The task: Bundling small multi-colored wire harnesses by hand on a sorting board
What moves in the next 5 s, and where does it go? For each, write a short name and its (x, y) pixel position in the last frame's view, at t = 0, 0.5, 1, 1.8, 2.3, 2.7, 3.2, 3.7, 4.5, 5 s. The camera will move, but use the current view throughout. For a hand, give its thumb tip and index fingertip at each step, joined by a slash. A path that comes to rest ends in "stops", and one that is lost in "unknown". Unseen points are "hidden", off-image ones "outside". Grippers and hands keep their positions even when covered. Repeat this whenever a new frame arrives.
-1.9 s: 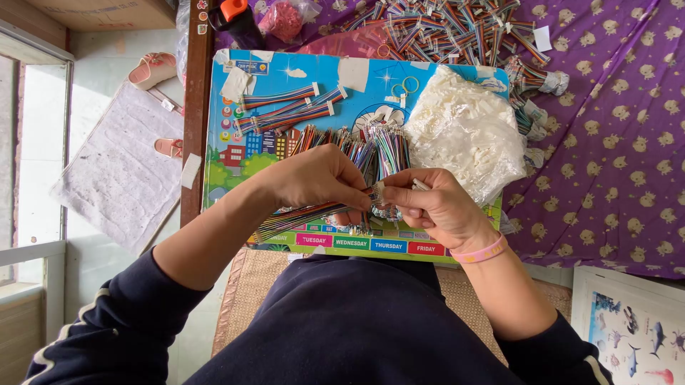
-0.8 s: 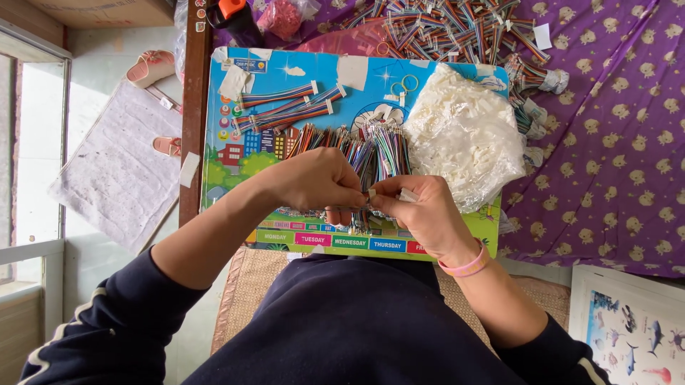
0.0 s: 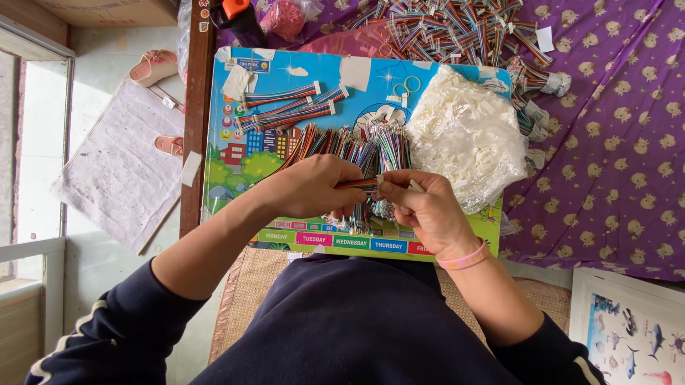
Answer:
multi-colored wire harness: (342, 186) (350, 183) (349, 179) (282, 119) stops
multi-colored wire harness: hidden hidden hidden (355, 171) (359, 147) (371, 128) (359, 205) (359, 210) (348, 216) (349, 211)
handful of small white connectors: (415, 187) (411, 188) (408, 186) hidden hidden (404, 197) hidden hidden hidden (411, 209)
left hand: (363, 193)/(357, 207) (371, 192)/(363, 205) (366, 184)/(362, 198) (349, 187)/(342, 201) (358, 176)/(359, 186) (383, 181)/(377, 202) (384, 159)/(385, 169) (390, 176)/(391, 190) stops
right hand: (379, 187)/(377, 178) (378, 187)/(376, 180) (378, 183)/(376, 183) (351, 204)/(346, 219) (379, 190)/(374, 206) (373, 196)/(370, 203) (403, 164)/(402, 196) (398, 153)/(390, 161) (388, 153)/(384, 168) (390, 156)/(394, 180)

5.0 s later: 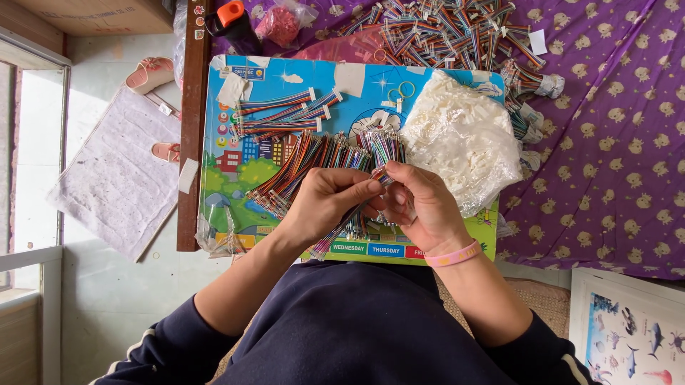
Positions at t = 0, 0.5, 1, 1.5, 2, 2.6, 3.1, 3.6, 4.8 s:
multi-colored wire harness: (347, 217) (334, 213) (332, 218) (336, 227) (321, 223) (321, 223) (318, 222) (325, 221) (324, 180)
handful of small white connectors: (408, 215) (403, 203) (418, 213) (415, 199) hidden hidden (425, 195) (418, 198) hidden
left hand: (384, 185)/(387, 198) (371, 184)/(373, 195) (372, 200)/(373, 209) (380, 219)/(380, 224) (374, 219)/(375, 220) (374, 217)/(375, 220) (374, 212)/(374, 216) (373, 207)/(372, 221) (373, 187)/(366, 190)
right hand: (387, 162)/(391, 187) (399, 180)/(370, 163) (390, 189)/(374, 174) (387, 204)/(375, 196) (397, 205)/(385, 190) (396, 204)/(384, 190) (393, 204)/(386, 194) (384, 200)/(383, 195) (390, 183)/(383, 181)

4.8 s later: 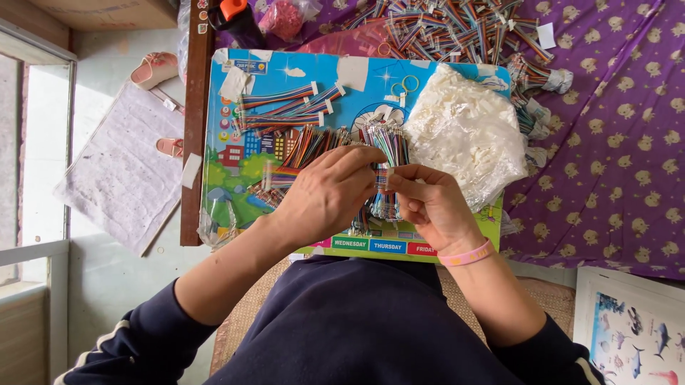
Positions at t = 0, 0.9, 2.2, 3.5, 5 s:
multi-colored wire harness: (326, 176) (292, 91) stops
multi-colored wire harness: hidden (355, 183) (358, 184) (359, 217) (340, 222)
left hand: (376, 184)/(369, 187) (348, 186)/(328, 201) (367, 198)/(359, 216) (389, 190)/(382, 205) (374, 210)/(376, 218)
right hand: (394, 180)/(387, 177) (364, 202)/(370, 221) (374, 195)/(385, 219) (386, 161)/(380, 172) (392, 173)/(373, 163)

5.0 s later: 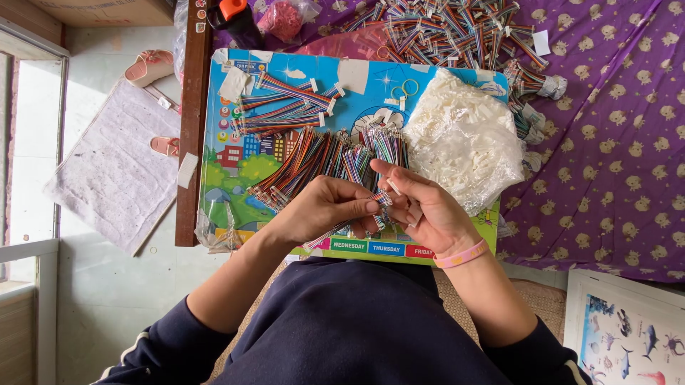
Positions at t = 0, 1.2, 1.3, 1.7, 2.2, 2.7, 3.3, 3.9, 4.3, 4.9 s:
multi-colored wire harness: (342, 222) (333, 220) (333, 221) (330, 219) (326, 217) (323, 216) (321, 217) (324, 218) stops
handful of small white connectors: (408, 205) (422, 219) (423, 220) (424, 220) (427, 222) (429, 220) (428, 218) (424, 204) (428, 223) (423, 201)
right hand: (394, 174)/(375, 164) (398, 203)/(387, 192) (398, 203)/(388, 192) (397, 202)/(387, 188) (397, 204)/(388, 189) (394, 206)/(387, 191) (397, 204)/(391, 193) (393, 211)/(390, 202) stops

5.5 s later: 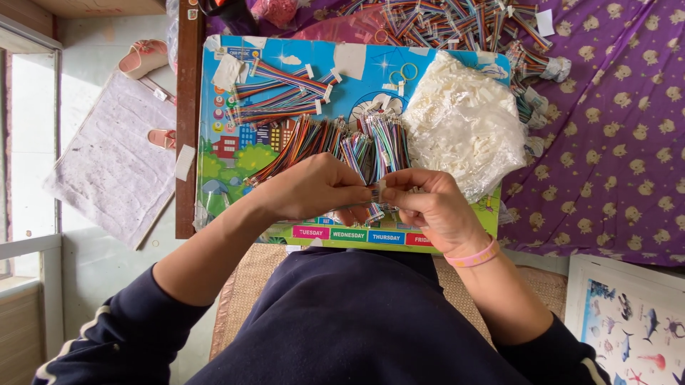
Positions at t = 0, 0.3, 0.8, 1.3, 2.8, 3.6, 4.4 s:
multi-colored wire harness: (323, 209) (320, 207) (323, 201) (334, 195) (291, 98) stops
multi-colored wire harness: hidden hidden hidden hidden (356, 177) (356, 161) (357, 203)
left hand: (368, 194)/(370, 215) (368, 198)/(368, 215) (365, 175)/(363, 197) (369, 185)/(362, 206) (338, 132)/(335, 135) (357, 99)/(367, 106) (395, 173)/(394, 183)
right hand: (381, 194)/(379, 184) (375, 196)/(371, 189) (386, 190)/(380, 185) (386, 187)/(384, 181) (373, 210)/(384, 226) (366, 218)/(362, 224) (393, 148)/(387, 156)

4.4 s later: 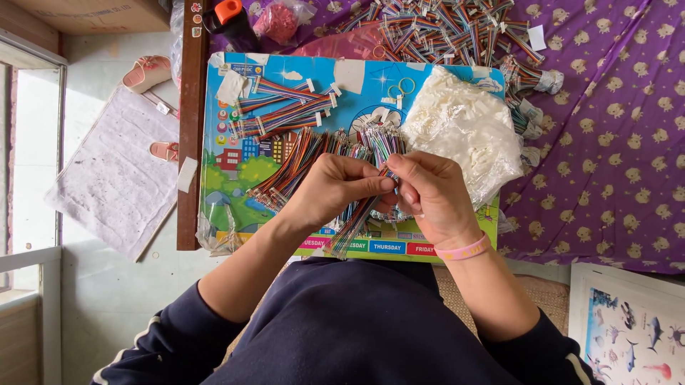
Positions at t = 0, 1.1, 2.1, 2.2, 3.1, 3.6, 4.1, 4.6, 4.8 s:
multi-colored wire harness: (359, 214) (344, 223) (321, 215) (320, 215) (318, 216) (319, 216) (320, 219) (320, 221) (326, 223)
handful of small white connectors: hidden (406, 222) (424, 220) (424, 220) (425, 223) (425, 223) (429, 228) (428, 231) (424, 234)
left hand: (396, 185)/(394, 194) (379, 209)/(378, 217) (373, 214)/(374, 217) (372, 214)/(371, 217) (372, 212)/(372, 216) (373, 214)/(374, 218) (375, 213)/(374, 220) stops
right hand: (393, 160)/(387, 168) (387, 196)/(378, 179) (398, 207)/(387, 191) (397, 206)/(384, 190) (395, 205)/(382, 192) (396, 208)/(384, 194) (394, 208)/(384, 193) (389, 208)/(384, 198) (388, 200)/(387, 192)

